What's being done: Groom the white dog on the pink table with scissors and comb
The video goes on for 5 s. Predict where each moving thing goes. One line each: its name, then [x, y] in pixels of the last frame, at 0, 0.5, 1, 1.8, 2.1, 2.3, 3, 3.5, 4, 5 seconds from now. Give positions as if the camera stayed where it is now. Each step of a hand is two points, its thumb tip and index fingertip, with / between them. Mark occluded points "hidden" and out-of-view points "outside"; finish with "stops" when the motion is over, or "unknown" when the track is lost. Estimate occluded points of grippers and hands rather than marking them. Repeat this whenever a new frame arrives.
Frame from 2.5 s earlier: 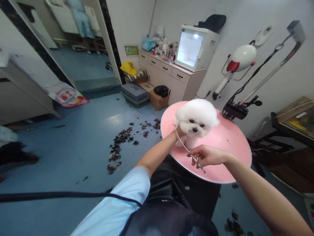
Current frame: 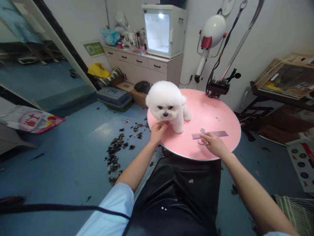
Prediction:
curved silver grooming scissors: [209, 142] [208, 137] [177, 127] [181, 152] [176, 130] [176, 129] [171, 137] [171, 119] [170, 113] [175, 131]
purple metal comb: [210, 135] [203, 137] [170, 111] [170, 133] [167, 115] [167, 114] [167, 123] [169, 104] [168, 111] [165, 124]
left hand: [165, 123]/[164, 125] [156, 102]/[154, 109] [157, 94]/[156, 100] [151, 108]/[152, 110] [150, 108]/[151, 106] [154, 109]/[155, 111] [160, 93]/[160, 97] [146, 98]/[150, 98] [145, 99]/[147, 99] [155, 96]/[155, 100]
right hand: [204, 140]/[200, 139] [211, 140]/[212, 139] [180, 118]/[179, 121] [180, 136]/[178, 140] [180, 115]/[180, 121] [180, 115]/[180, 122] [178, 122]/[178, 126] [180, 110]/[179, 116] [181, 107]/[180, 113] [162, 124]/[163, 127]

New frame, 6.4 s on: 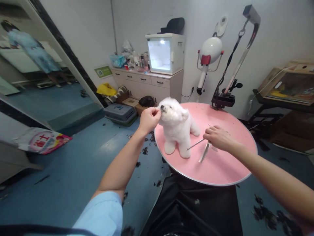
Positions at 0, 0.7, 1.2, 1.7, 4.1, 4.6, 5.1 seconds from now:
curved silver grooming scissors: [207, 149] [199, 158] [200, 162] [198, 152] [228, 156] [195, 150] [202, 161]
purple metal comb: [200, 142] [187, 153] [190, 161] [189, 151] [227, 152] [189, 146] [195, 153]
fluffy white dog: [177, 125] [182, 127] [182, 130] [179, 129] [179, 132] [185, 124] hidden
left hand: [160, 113]/[161, 116] [179, 110]/[179, 114] [175, 112]/[174, 116] [174, 113]/[174, 116] [172, 130]/[176, 131] [180, 128]/[181, 128] unknown
right hand: [208, 137]/[206, 141] [186, 147]/[186, 150] [192, 155]/[189, 156] [183, 144]/[184, 148] [228, 164]/[231, 160] [185, 151]/[184, 151] [191, 157]/[189, 158]

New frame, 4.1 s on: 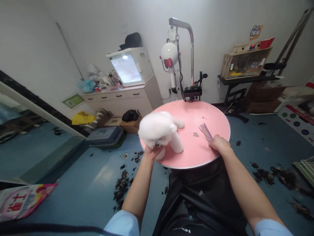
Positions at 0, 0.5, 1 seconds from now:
curved silver grooming scissors: [210, 138] [178, 143] [186, 150]
purple metal comb: [208, 134] [171, 141] [178, 145]
fluffy white dog: [160, 132] [160, 124] hidden
right hand: [211, 144]/[214, 140] [167, 147]/[169, 148] [174, 150]/[175, 152]

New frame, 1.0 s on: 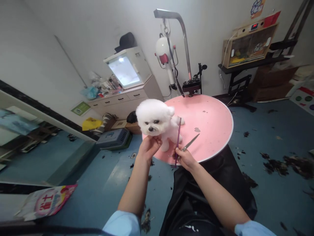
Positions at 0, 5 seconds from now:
curved silver grooming scissors: [186, 147] [168, 135]
purple metal comb: [178, 142] [203, 131]
right hand: [174, 148]/[175, 149] [163, 147]/[164, 138]

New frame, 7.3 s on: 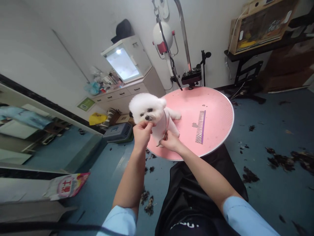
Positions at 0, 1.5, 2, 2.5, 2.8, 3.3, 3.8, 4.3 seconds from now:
curved silver grooming scissors: hidden [170, 129] [168, 129] [166, 130] [167, 130] [169, 131] [173, 134] [176, 138]

